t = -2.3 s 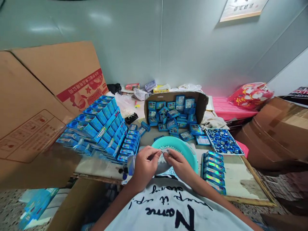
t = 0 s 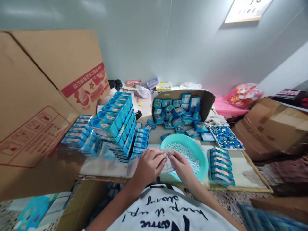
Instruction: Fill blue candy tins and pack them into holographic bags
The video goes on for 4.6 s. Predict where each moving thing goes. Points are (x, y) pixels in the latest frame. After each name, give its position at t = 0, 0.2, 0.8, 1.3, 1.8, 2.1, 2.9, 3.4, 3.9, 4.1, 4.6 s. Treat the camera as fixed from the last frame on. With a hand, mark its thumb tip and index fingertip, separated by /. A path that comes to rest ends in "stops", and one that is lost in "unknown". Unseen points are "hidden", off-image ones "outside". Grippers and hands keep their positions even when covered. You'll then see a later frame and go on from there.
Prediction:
holographic sticker sheet: (156, 164) (166, 165) (170, 159) (165, 154) (173, 150) (174, 154) (181, 149) (181, 149) (181, 149) (181, 149) (178, 162)
small clear sealing sticker: hidden hidden hidden hidden (158, 148) (147, 147) (146, 144) (145, 145) (145, 147) hidden hidden
left hand: (164, 161)/(167, 156) (170, 160)/(172, 155) (171, 152)/(169, 154) (174, 153)/(171, 149) (157, 147)/(157, 149) (144, 147)/(144, 149) (144, 141)/(144, 144) (142, 142)/(143, 144) (140, 143)/(139, 138) (139, 143)/(139, 138) (141, 156)/(144, 153)
right hand: (167, 155)/(165, 155) (173, 153)/(172, 157) unknown

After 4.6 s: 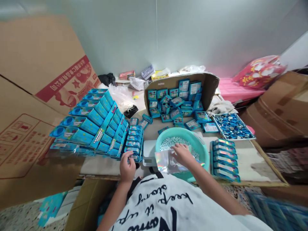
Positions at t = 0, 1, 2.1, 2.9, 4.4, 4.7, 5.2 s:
holographic sticker sheet: (172, 161) (155, 164) (150, 172) (165, 150) (175, 150) (181, 148) (169, 161)
left hand: (130, 158)/(134, 154) (143, 161)/(138, 153) (150, 151)/(149, 140) (150, 154)/(149, 153) (162, 150)/(159, 141) (162, 151)/(164, 152) (149, 164)/(156, 165)
right hand: (174, 153)/(172, 150) (160, 160)/(153, 162) (158, 154)/(156, 140) (173, 139)/(173, 138) (193, 138)/(194, 138) (213, 146)/(217, 144) (185, 149)/(185, 145)

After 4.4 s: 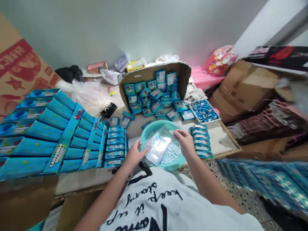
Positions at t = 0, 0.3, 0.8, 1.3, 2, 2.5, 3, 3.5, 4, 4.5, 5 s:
holographic sticker sheet: (158, 147) (161, 143) (152, 157) (149, 153) (148, 152) (147, 156) (149, 158) (150, 151) (140, 151) (141, 151) (141, 154)
left hand: (147, 148)/(143, 139) (146, 149)/(148, 151) (134, 166)/(142, 166) (133, 168)/(140, 166) (132, 168)/(139, 165) (133, 174)/(141, 166) (155, 155)/(151, 138) (151, 147)/(154, 145) (147, 153)/(149, 158) (148, 166)/(151, 173) (149, 174)/(149, 183)
right hand: (174, 131)/(175, 131) (191, 135)/(194, 132) (167, 142)/(168, 138) (164, 144)/(164, 141) (162, 146)/(162, 141) (163, 145)/(163, 140) (160, 147)/(160, 146) (165, 145)/(163, 142) (165, 141)/(165, 143) (164, 153)/(162, 144) (154, 163)/(145, 146)

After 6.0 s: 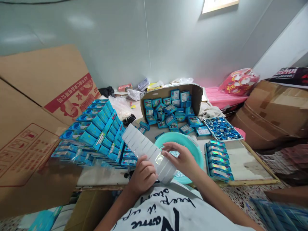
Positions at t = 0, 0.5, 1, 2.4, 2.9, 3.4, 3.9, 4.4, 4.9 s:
holographic sticker sheet: (149, 153) (143, 152) (145, 155) (159, 149) (155, 149) (166, 152) (142, 130) (146, 141) (173, 152)
left hand: (156, 171)/(155, 179) (148, 167)/(151, 172) (149, 173)/(151, 175) unknown
right hand: (163, 151)/(163, 149) (160, 165)/(156, 167) (154, 158)/(154, 163) (162, 157)/(161, 154) (160, 158)/(156, 157) (165, 161)/(163, 151) (140, 157)/(146, 143) (158, 147)/(159, 156) (188, 154)/(185, 157)

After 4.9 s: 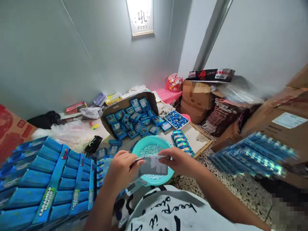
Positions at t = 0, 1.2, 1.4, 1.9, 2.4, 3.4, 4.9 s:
holographic sticker sheet: (147, 166) (148, 168) (141, 169) (130, 166) (145, 157) (145, 152) (150, 157)
small clear sealing sticker: hidden hidden hidden hidden (118, 165) (108, 169) hidden
left hand: (142, 161)/(139, 162) (151, 163)/(151, 154) (146, 164)/(146, 156) (141, 166)/(140, 158) (114, 168)/(112, 170) (102, 168)/(103, 169) (123, 164)/(121, 160)
right hand: (160, 159)/(158, 164) (158, 153)/(153, 156) (153, 154)/(148, 157) (145, 152)/(140, 153) (156, 149)/(155, 150) (110, 166)/(113, 165) (156, 151)/(151, 150)

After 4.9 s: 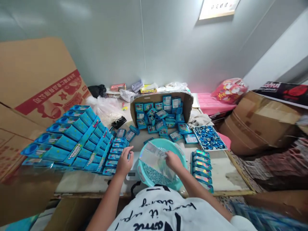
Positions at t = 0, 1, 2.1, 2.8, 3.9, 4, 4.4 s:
holographic sticker sheet: (158, 160) (131, 147) (131, 176) (157, 154) (161, 157) stops
small clear sealing sticker: hidden hidden hidden (123, 156) (121, 145) stops
left hand: (132, 153)/(132, 148) (129, 139)/(120, 127) (135, 172)/(138, 166) (117, 155)/(120, 153) (117, 142)/(118, 144) (117, 142)/(118, 144) (114, 144)/(116, 139)
right hand: (167, 158)/(163, 154) (158, 163)/(155, 150) (149, 178)/(143, 173) (169, 160)/(167, 156) (123, 145)/(124, 146) (123, 145)/(124, 142) (123, 146)/(128, 142)

